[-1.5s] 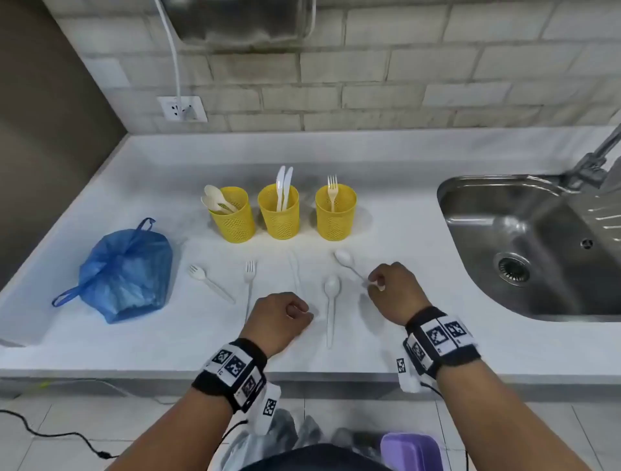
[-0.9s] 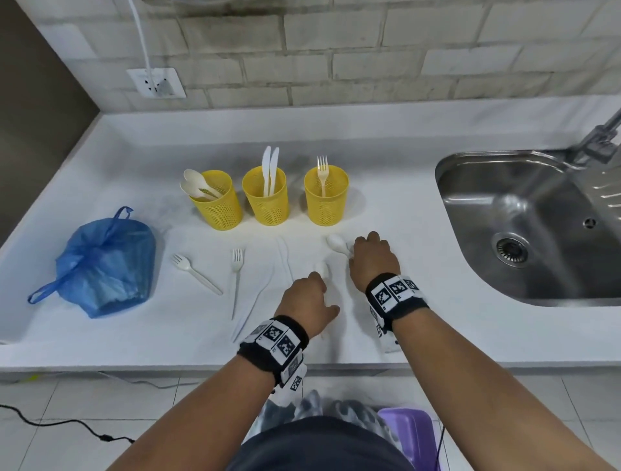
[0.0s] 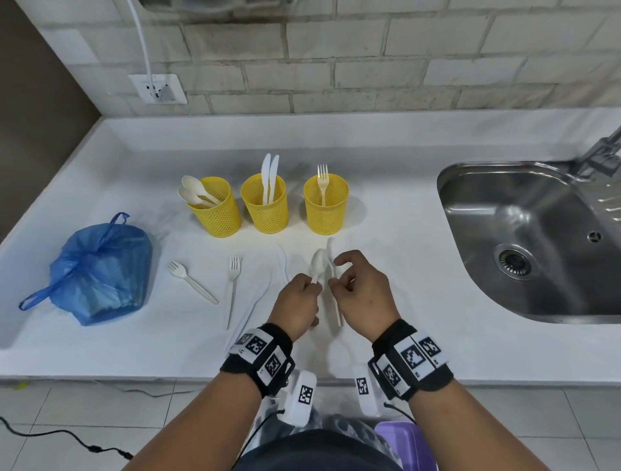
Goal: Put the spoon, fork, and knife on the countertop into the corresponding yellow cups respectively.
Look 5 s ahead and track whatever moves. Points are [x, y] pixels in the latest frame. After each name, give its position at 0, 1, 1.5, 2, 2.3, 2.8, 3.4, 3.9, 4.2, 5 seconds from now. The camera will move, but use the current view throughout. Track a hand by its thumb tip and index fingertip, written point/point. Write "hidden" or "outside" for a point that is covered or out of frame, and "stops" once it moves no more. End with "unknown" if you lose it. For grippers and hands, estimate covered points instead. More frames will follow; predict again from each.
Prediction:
white plastic spoon: [316, 272] [266, 270] [177, 264] [173, 258] [162, 252] [164, 248] [180, 242] [190, 243] [194, 243] [195, 246]
white plastic spoon: [334, 278] [269, 270] [179, 264] [175, 258] [164, 252] [166, 248] [182, 242] [192, 243] [196, 244] [197, 246]
white plastic fork: [192, 282] [192, 282] [188, 278] [185, 275] [182, 272] [199, 267] [211, 262] [213, 263] stops
white plastic fork: [232, 290] [232, 290] [232, 290] [226, 281] [225, 279] [206, 270] [212, 264] [214, 265] stops
white plastic knife: [284, 265] [284, 265] [284, 265] [284, 265] [284, 265] [284, 265] [284, 265] [278, 261] [286, 266] [262, 280]
left hand: [314, 289]/[314, 294] [271, 275]/[280, 290] [199, 281]/[183, 284] [191, 282]/[171, 275] [179, 281]/[169, 277] [193, 277]/[171, 271] [208, 272]/[186, 264] [214, 273]/[192, 265] [214, 273]/[198, 266] [212, 274]/[199, 268]
right hand: [335, 280]/[335, 267] [276, 288]/[269, 279] [240, 285]/[242, 284] [222, 286]/[234, 286] [220, 283]/[232, 282] [210, 273]/[211, 269] [218, 266]/[216, 264] [279, 262]/[290, 261] [284, 270]/[292, 263] [235, 292]/[262, 299]

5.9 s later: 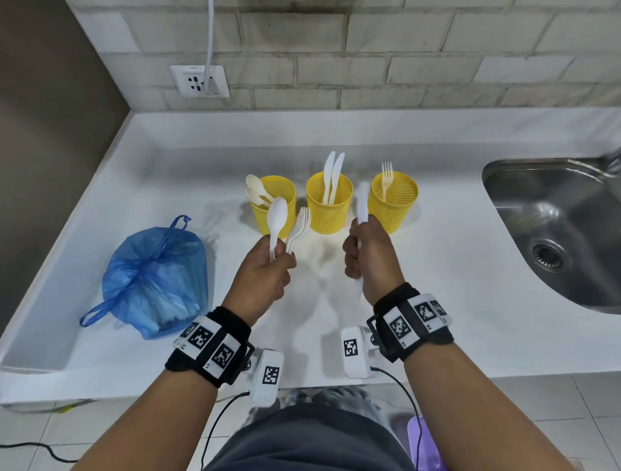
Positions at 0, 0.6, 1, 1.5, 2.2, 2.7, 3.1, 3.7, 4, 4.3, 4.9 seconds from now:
white plastic spoon: [275, 231] [322, 205] [321, 197] [315, 200] [286, 195] [303, 190] [309, 187] [314, 183] [309, 197] [281, 170] [274, 180]
white plastic spoon: [276, 231] [324, 205] [323, 196] [318, 199] [286, 194] [303, 190] [310, 187] [315, 183] [311, 196] [280, 169] [274, 180]
white plastic fork: [294, 236] [340, 212] [342, 200] [334, 201] [308, 199] [321, 196] [343, 197] [409, 147] [399, 171] [397, 176] [393, 185]
white plastic fork: [297, 236] [342, 212] [343, 201] [335, 202] [309, 199] [322, 197] [344, 197] [416, 156] [408, 176] [405, 179] [400, 186]
white plastic knife: [362, 228] [389, 183] [394, 179] [382, 174] [330, 172] stops
white plastic knife: [363, 230] [420, 170] [421, 171] [400, 169] [335, 172] [322, 177] stops
left hand: [288, 259]/[279, 254] [358, 220]/[350, 220] [357, 213]/[337, 220] [345, 213]/[328, 223] [310, 212]/[302, 214] [328, 206]/[318, 208] [342, 206]/[324, 208] [318, 188]/[336, 200] [319, 183]/[315, 182] [289, 161]/[279, 145] [271, 177]/[262, 148]
right hand: [352, 235]/[360, 236] [399, 156]/[391, 189] [380, 172]/[382, 189] [402, 147]/[391, 159] [327, 154]/[329, 160] [333, 176]/[334, 187] [349, 171]/[342, 176] [431, 118]/[426, 130] [411, 149]/[406, 155] [398, 169]/[393, 160] [346, 206]/[338, 192]

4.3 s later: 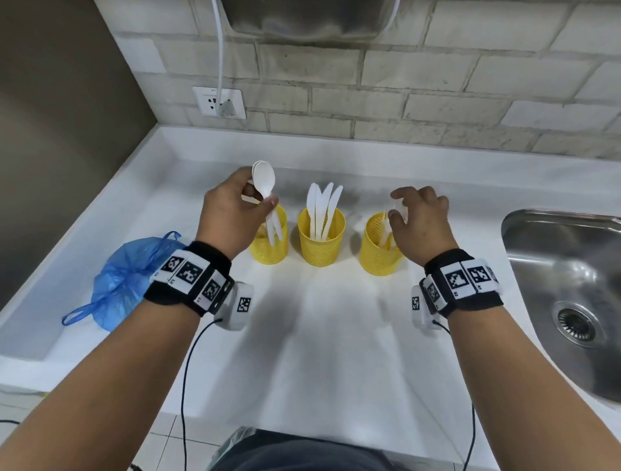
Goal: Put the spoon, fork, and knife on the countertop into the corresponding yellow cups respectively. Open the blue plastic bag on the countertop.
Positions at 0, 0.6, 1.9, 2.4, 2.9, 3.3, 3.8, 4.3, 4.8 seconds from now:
white plastic spoon: [269, 200] [267, 207] [260, 210] [260, 210] hidden hidden hidden hidden hidden
blue plastic bag: [133, 280] [133, 280] [133, 280] [133, 280] [123, 291] [152, 303] [241, 330] [307, 341] [325, 341]
left hand: [273, 195]/[265, 178] [261, 205]/[257, 175] [258, 255]/[250, 241] [145, 352]/[118, 348] [133, 301]/[117, 276] [161, 318]/[141, 278] [242, 347]/[223, 298] [313, 366]/[285, 316] [289, 361]/[282, 328]
right hand: [394, 212]/[392, 201] [332, 245]/[326, 228] [310, 253]/[309, 237] [210, 316]/[215, 283] [148, 295]/[169, 265] [177, 319]/[187, 293] [274, 352]/[272, 320] [340, 354]/[332, 322] [356, 327]/[341, 303]

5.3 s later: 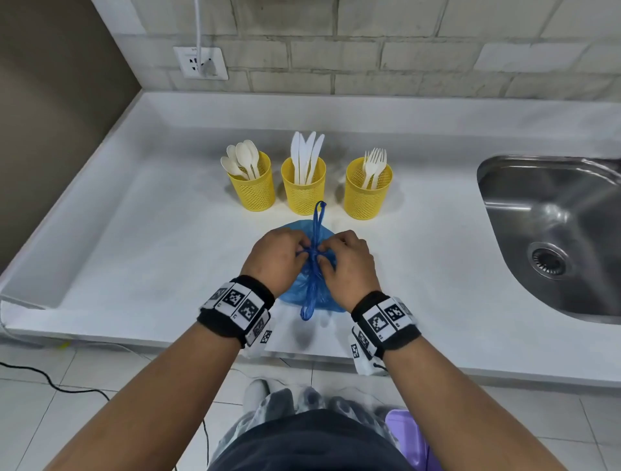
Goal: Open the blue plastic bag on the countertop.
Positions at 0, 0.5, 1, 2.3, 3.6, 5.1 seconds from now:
blue plastic bag: [311, 265] [309, 266] [314, 262] [313, 263] [300, 248] [303, 271]
bunch of white plastic cutlery: hidden hidden hidden [309, 247] [290, 243] [306, 260]
left hand: [302, 252]/[308, 246] [265, 238]/[276, 226] [239, 205]/[237, 227] [248, 223]/[258, 221] [231, 199]/[233, 205] [248, 235]/[256, 239]
right hand: [322, 258]/[321, 253] [350, 251]/[348, 240] [375, 238]/[371, 236] [385, 245]/[384, 249] [380, 216]/[381, 220] [359, 245]/[357, 245]

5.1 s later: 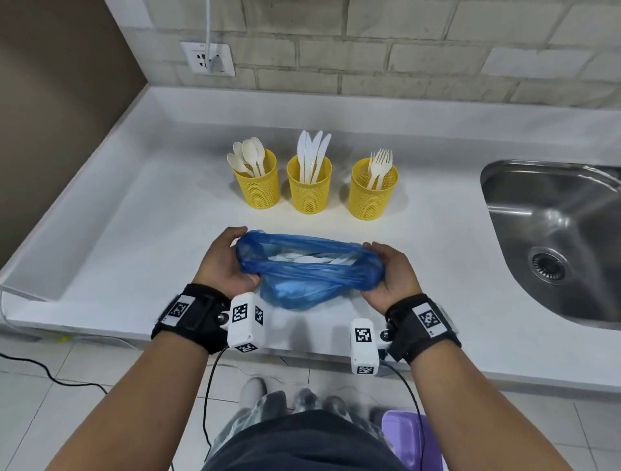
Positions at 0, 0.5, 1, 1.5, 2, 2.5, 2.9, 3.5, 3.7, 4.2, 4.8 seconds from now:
blue plastic bag: [308, 269] [312, 275] [309, 274] [309, 269] [306, 267] [310, 267] [307, 268] [307, 277] [307, 272] [303, 276] [278, 266]
bunch of white plastic cutlery: [310, 258] [315, 270] [308, 274] [308, 262] [308, 259] [311, 258] [309, 262] [307, 275] [307, 269] [303, 277] [279, 263]
left hand: [254, 232]/[261, 236] [261, 270]/[262, 270] [245, 256]/[257, 255] [262, 233]/[263, 238] [263, 220]/[257, 246] [268, 253]/[253, 268] [254, 283]/[258, 272] [266, 295]/[264, 289] [260, 300]/[264, 290] [256, 262]/[251, 260] [261, 222]/[254, 232]
right hand: [364, 245]/[362, 245] [362, 274]/[366, 267] [375, 268]/[368, 257] [359, 235]/[358, 245] [352, 228]/[356, 248] [357, 248]/[367, 251] [354, 286]/[352, 265] [344, 289]/[354, 281] [351, 305]/[349, 284] [349, 275]/[356, 267] [302, 255]/[321, 250]

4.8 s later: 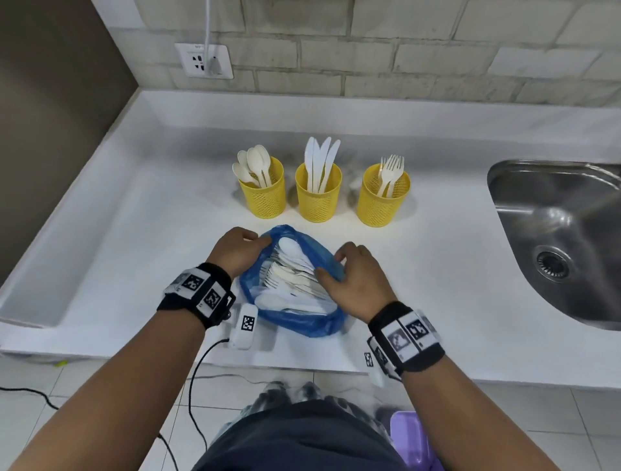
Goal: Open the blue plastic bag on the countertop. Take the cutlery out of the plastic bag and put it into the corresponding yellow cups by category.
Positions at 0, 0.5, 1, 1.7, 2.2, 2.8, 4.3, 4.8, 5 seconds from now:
blue plastic bag: [294, 283] [293, 280] [292, 275] [288, 273] [277, 286] stops
bunch of white plastic cutlery: [294, 279] [294, 273] [294, 266] [290, 261] [279, 277] [279, 277] [282, 279] stops
left hand: [270, 234]/[264, 245] [254, 224]/[261, 234] [241, 261]/[253, 256] [268, 278]/[257, 275] [235, 289]/[222, 266] [267, 312]/[257, 317] [278, 284]/[260, 287] [283, 286]/[265, 280] [282, 282]/[263, 270]
right hand: [318, 269]/[336, 263] [346, 257]/[343, 269] [345, 256]/[341, 268] [333, 302]/[330, 290] [328, 287]/[337, 270] [309, 295]/[318, 310] [291, 280]/[306, 287] [293, 282]/[306, 286] [287, 283]/[304, 288]

